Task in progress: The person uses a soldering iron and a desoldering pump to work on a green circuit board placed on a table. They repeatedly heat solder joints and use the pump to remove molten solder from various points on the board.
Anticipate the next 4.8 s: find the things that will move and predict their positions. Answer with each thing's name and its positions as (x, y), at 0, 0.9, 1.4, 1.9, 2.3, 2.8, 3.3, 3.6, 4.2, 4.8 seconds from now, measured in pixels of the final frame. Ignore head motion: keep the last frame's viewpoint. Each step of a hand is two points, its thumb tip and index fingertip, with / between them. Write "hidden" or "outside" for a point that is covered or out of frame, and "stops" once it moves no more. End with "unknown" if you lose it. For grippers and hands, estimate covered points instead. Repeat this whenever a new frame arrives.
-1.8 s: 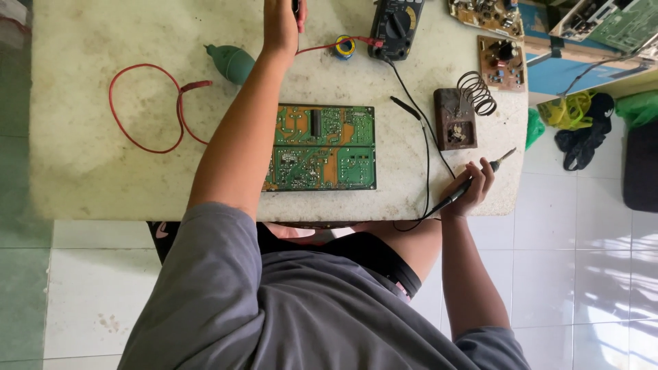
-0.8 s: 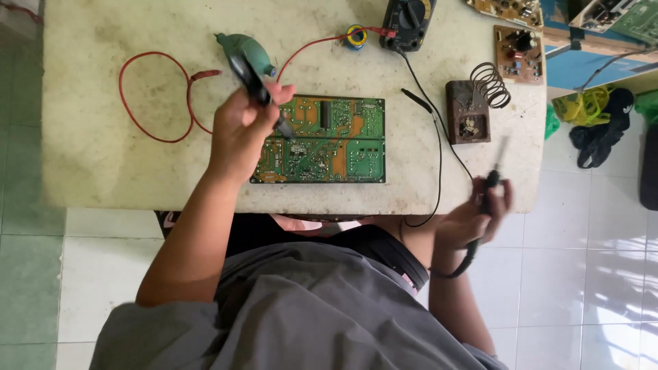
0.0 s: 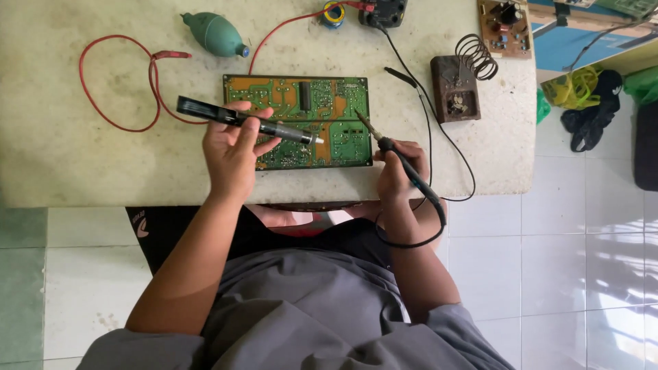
black soldering iron: (397, 156) (396, 157) (393, 157) (392, 156) (401, 153) (372, 173) (363, 157) (375, 166) (415, 142) (409, 149)
black and silver desoldering pump: (250, 122) (284, 121) (289, 119) (293, 119) (269, 116) (336, 161) (325, 152) (334, 165) (274, 138) (251, 174)
left hand: (252, 119)/(246, 109) (296, 121)/(289, 111) (304, 122)/(295, 108) (308, 121)/(302, 110) (287, 117)/(283, 113) (366, 169)/(363, 163) (362, 151)/(357, 145) (372, 163)/(366, 158) (300, 152)/(299, 150) (242, 175)/(264, 183)
right hand: (388, 152)/(397, 150) (385, 154)/(393, 155) (383, 155)/(390, 156) (383, 154)/(391, 156) (391, 150)/(399, 151) (360, 174)/(374, 183) (432, 213)/(439, 210) (372, 223)/(390, 189) (430, 153)/(425, 143) (418, 153)/(416, 147)

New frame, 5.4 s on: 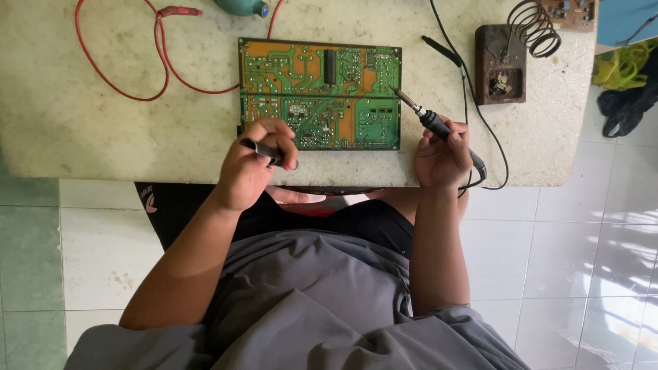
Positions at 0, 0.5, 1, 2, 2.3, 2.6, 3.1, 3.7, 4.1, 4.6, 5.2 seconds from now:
black soldering iron: (440, 128) (439, 130) (431, 129) (405, 154) (404, 151) (405, 151) (413, 149) (414, 149) (413, 149) (413, 151) (420, 149)
black and silver desoldering pump: (263, 151) (244, 136) (249, 106) (276, 93) (280, 94) (284, 94) (267, 102) (293, 148) (293, 143) (297, 142) (310, 137)
left hand: (267, 158)/(284, 133) (229, 144)/(269, 136) (269, 120)/(267, 102) (286, 100)/(284, 87) (291, 101)/(289, 90) (298, 100)/(295, 89) (283, 108)/(286, 102) (266, 161)/(309, 171) (270, 147)/(308, 165) (303, 143)/(301, 131) (332, 155)/(332, 131)
right hand: (452, 136)/(448, 130) (452, 137)/(448, 131) (445, 137)/(442, 130) (409, 150)/(410, 155) (406, 149)/(409, 155) (406, 148)/(409, 155) (418, 149)/(419, 151) (421, 150)/(423, 152) (419, 150)/(422, 152) (421, 152)/(422, 152) (427, 152)/(428, 147)

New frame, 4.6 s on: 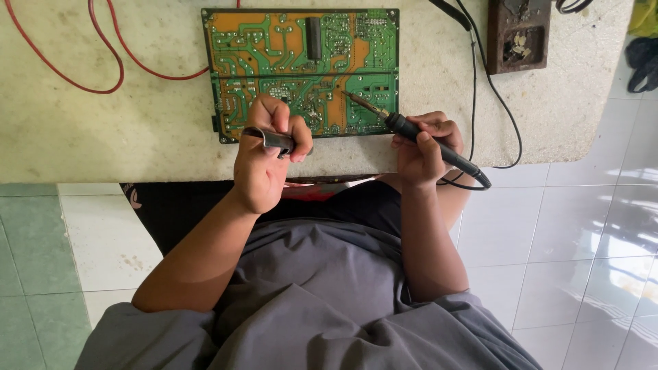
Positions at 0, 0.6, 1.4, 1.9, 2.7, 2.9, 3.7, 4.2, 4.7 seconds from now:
black soldering iron: (412, 133) (421, 131) (431, 116) (426, 117) (429, 116) (434, 117) (435, 117) (439, 118) (433, 120)
black and silver desoldering pump: (272, 140) (290, 132) (272, 55) (297, 44) (294, 47) (271, 70) (275, 143) (273, 131) (292, 76)
left hand: (279, 142)/(278, 126) (315, 151)/(315, 122) (290, 59)/(283, 42) (314, 49)/(308, 34) (311, 51)/(307, 38) (295, 79)/(292, 70) (286, 147)/(296, 164) (294, 150)/(299, 130) (319, 82)/(315, 72)
right hand: (422, 134)/(423, 134) (429, 134)/(429, 129) (437, 118)/(438, 114) (429, 120)/(434, 120) (430, 120)/(436, 121) (440, 122)/(442, 121) (439, 122)/(445, 120) (444, 122)/(449, 123) (438, 127)/(443, 131)

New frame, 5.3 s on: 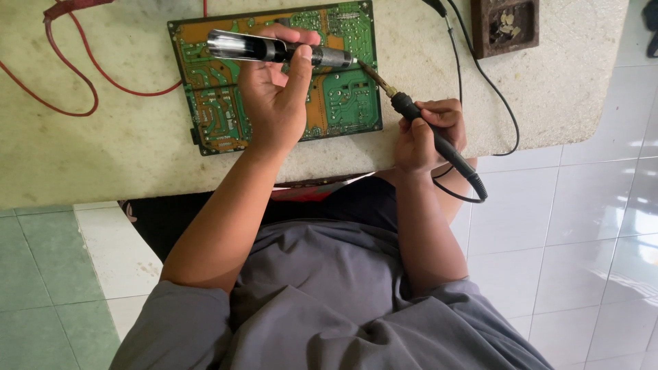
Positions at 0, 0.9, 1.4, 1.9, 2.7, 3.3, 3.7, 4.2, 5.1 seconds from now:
black soldering iron: (414, 116) (423, 114) (423, 114) (423, 113) (390, 110) (387, 110) (409, 107) (408, 108) (407, 97)
black and silver desoldering pump: (283, 52) (230, 150) (238, 173) (248, 155) (222, 75) (238, 70) (220, 129) (246, 165) (210, 139)
left hand: (304, 51)/(299, 41) (213, 169)/(252, 156) (243, 177)/(265, 189) (270, 173)/(270, 158) (240, 74)/(227, 65) (256, 66)/(245, 60) (250, 134)/(244, 133) (251, 170)/(263, 171) (247, 149)/(230, 112)
right hand: (419, 122)/(425, 127) (429, 120)/(435, 121) (429, 120)/(435, 121) (429, 119)/(435, 118) (389, 107)/(396, 114) (388, 108)/(395, 114) (415, 110)/(419, 111) (415, 112)/(421, 112) (412, 102)/(417, 95)

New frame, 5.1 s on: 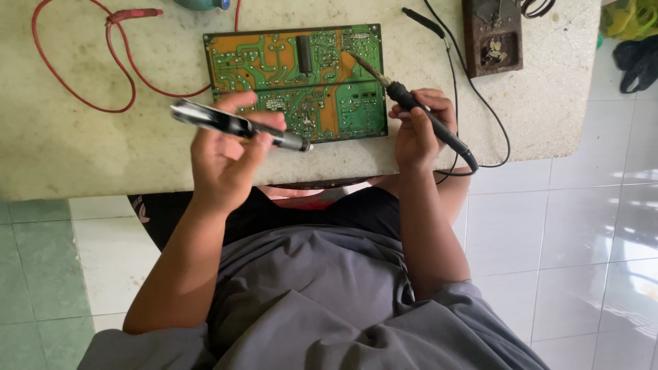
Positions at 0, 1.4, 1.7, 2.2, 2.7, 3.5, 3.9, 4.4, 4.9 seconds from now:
black and silver desoldering pump: (242, 126) (290, 27) (289, 23) (262, 136) (245, 157) (241, 163) (211, 155) (199, 146) (208, 193)
left hand: (273, 136)/(261, 104) (307, 31)/(293, 16) (305, 28)/(295, 15) (244, 157)/(279, 150) (247, 157)/(264, 170) (268, 171)/(261, 152) (272, 174)/(269, 148) (231, 172)/(234, 144) (175, 231)/(241, 194)
right hand: (415, 109)/(419, 104) (401, 100)/(409, 108) (404, 100)/(414, 107) (418, 101)/(426, 104) (422, 104)/(429, 105) (421, 105)/(423, 101) (410, 112)/(412, 106) stops

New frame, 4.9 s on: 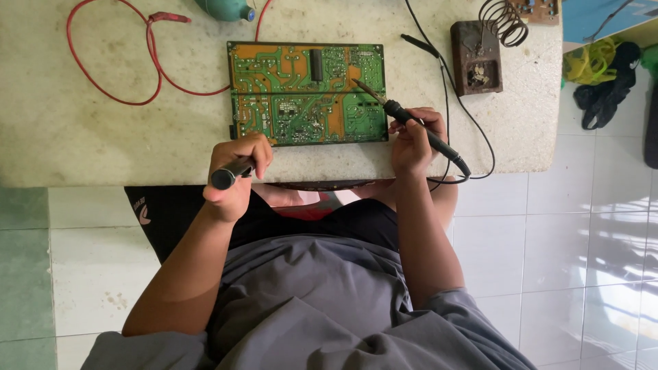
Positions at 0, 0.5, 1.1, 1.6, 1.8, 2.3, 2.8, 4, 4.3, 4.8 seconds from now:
black and silver desoldering pump: (233, 172) (262, 142) (258, 160) (244, 150) (243, 147) (249, 122) (242, 135) (294, 69) (280, 71) (264, 155)
left hand: (206, 199)/(259, 179) (264, 145)/(278, 145) (255, 168)/(287, 142) (248, 149)/(249, 136) (234, 149)/(258, 137) (280, 138)/(272, 120) (274, 160)/(275, 118) (308, 72)/(305, 63) (300, 73)/(295, 66) (231, 171)/(279, 171)

